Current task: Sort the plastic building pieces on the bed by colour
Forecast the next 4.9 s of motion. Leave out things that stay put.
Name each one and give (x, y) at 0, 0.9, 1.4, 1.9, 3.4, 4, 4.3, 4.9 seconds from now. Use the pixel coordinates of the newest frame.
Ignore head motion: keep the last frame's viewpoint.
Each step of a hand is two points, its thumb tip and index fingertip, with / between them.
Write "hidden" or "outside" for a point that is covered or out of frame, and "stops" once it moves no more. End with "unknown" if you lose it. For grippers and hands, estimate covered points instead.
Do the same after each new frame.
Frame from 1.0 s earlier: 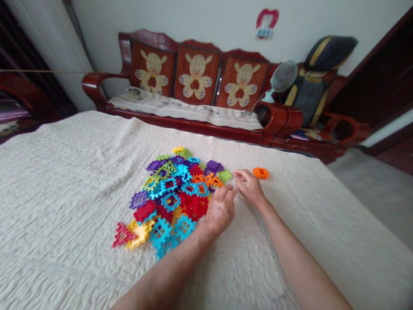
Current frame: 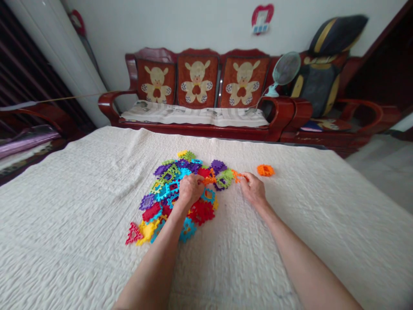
orange triangle piece: (237, 177) (248, 179) (248, 179) (248, 179) hidden (249, 180) (249, 179) (248, 175)
orange triangle piece: (208, 180) (207, 183) (219, 179) (224, 183) (237, 183) stops
green ring piece: (225, 178) (250, 188) stops
left hand: (198, 184)/(202, 181) (195, 182)/(199, 182) (202, 176)/(205, 172) (214, 185)/(216, 182) (221, 188)/(222, 187) (220, 187)/(224, 180) (222, 187)/(225, 181) (227, 187)/(233, 181)
right hand: (241, 178)/(238, 175) (212, 203)/(210, 204) (222, 190)/(218, 183) (228, 188)/(227, 186) (239, 180)/(233, 178) (248, 183)/(242, 178) (245, 192)/(234, 180) (251, 180)/(244, 176)

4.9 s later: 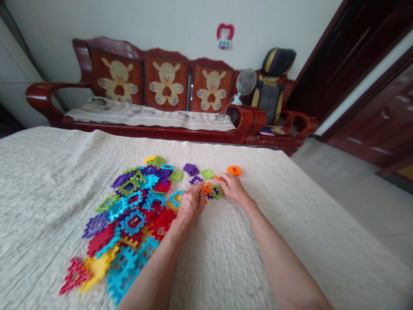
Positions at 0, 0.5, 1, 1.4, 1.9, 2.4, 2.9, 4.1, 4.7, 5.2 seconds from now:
orange triangle piece: (218, 178) (228, 184) (238, 178) (237, 175) (234, 175) (234, 175) (235, 175) (235, 181) (237, 182) (237, 175)
right hand: (222, 182)/(216, 178) (232, 189)/(228, 182) (237, 182)/(236, 175) (238, 179)/(237, 169) (237, 177)/(234, 172) (240, 175)/(234, 172) (238, 178)/(236, 172) (239, 179)/(239, 171) (231, 185)/(237, 181) (229, 177)/(238, 171)

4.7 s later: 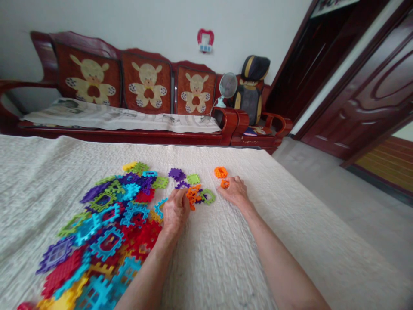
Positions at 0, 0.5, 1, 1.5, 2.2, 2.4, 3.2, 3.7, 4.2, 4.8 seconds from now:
orange triangle piece: (194, 194) (194, 194) (194, 194) (191, 194) (196, 185) (195, 183) (195, 191) (224, 179) stops
left hand: (182, 197)/(189, 191) (183, 196)/(189, 191) (181, 195)/(187, 191) (177, 194)/(182, 187) (188, 194)/(189, 187) (190, 191)/(193, 189) (191, 193)/(194, 190) (185, 191)/(186, 186) (183, 192)/(187, 188) (171, 191)/(175, 184)
right hand: (219, 187)/(225, 182) (216, 179)/(225, 172) (217, 180)/(226, 173) (200, 191)/(194, 184) (202, 187)/(200, 185) (197, 188)/(199, 185) (198, 188)/(193, 186) (230, 179)/(228, 177) (229, 180)/(226, 175) (198, 203)/(191, 195)

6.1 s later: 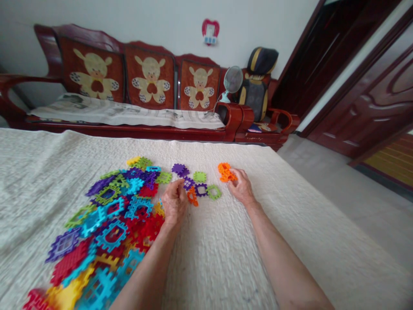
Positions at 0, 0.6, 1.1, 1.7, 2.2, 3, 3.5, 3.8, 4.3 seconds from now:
orange triangle piece: (192, 197) (193, 197) (190, 194) (203, 197) (205, 190) (232, 179) (228, 178) stops
left hand: (180, 186)/(183, 181) (188, 193)/(190, 188) (186, 194)/(188, 186) (193, 187)/(197, 193) (198, 192)/(205, 188) (199, 192)/(201, 188) (198, 192)/(201, 189) (198, 193)/(201, 190) (198, 191)/(206, 187)
right hand: (231, 181)/(229, 170) (227, 180)/(224, 172) (195, 210)/(192, 202) (206, 199)/(202, 194) (212, 192)/(210, 188) (237, 182)/(235, 179) (235, 180)/(232, 176) (236, 179)/(234, 174) (223, 209)/(220, 203)

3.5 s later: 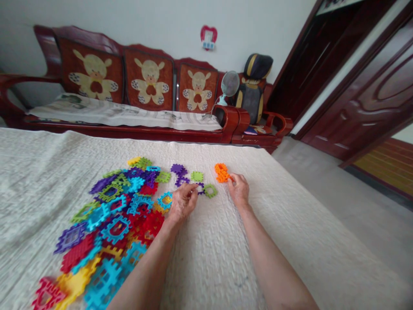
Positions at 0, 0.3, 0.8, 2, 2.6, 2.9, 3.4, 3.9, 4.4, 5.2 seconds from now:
yellow square piece: hidden hidden hidden hidden hidden hidden hidden hidden (99, 205) (194, 209)
red triangle piece: (48, 294) (48, 294) (48, 294) hidden hidden (99, 265) (90, 262) stops
left hand: (195, 190)/(198, 187) (195, 191)/(199, 189) (196, 189)/(202, 186) (110, 218)/(113, 206) (128, 209)/(135, 198) (114, 209)/(123, 202) (116, 211)/(129, 201) (109, 203)/(106, 203) (84, 211)/(88, 206) (178, 216)/(182, 207)
right hand: (230, 180)/(228, 176) (231, 179)/(230, 174) (219, 207)/(216, 201) (210, 228)/(208, 217) (210, 228)/(209, 217) (210, 228)/(208, 217) (211, 228)/(209, 217) (211, 228)/(209, 217) (210, 229)/(208, 217) (227, 227)/(225, 218)

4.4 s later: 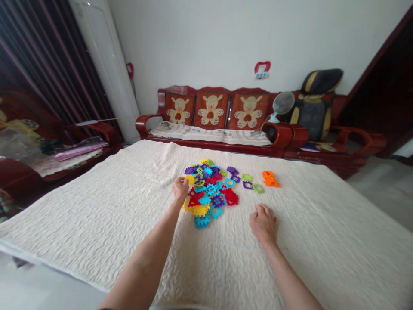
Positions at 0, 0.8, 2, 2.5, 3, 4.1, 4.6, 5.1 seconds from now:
yellow square piece: (189, 180) (244, 196) stops
yellow square piece: (205, 162) (205, 162) (205, 162) (203, 161) hidden (237, 184) stops
left hand: (185, 180)/(185, 179) (234, 195)/(236, 191) (237, 204)/(244, 201) (210, 164)/(214, 162) (208, 161)/(207, 159) (210, 163)/(206, 158) (202, 161)/(202, 160) unknown
right hand: (256, 212)/(255, 206) (272, 216)/(270, 211) (236, 180)/(232, 179) (251, 192)/(248, 192) (250, 192)/(248, 192) (256, 190)/(254, 188) stops

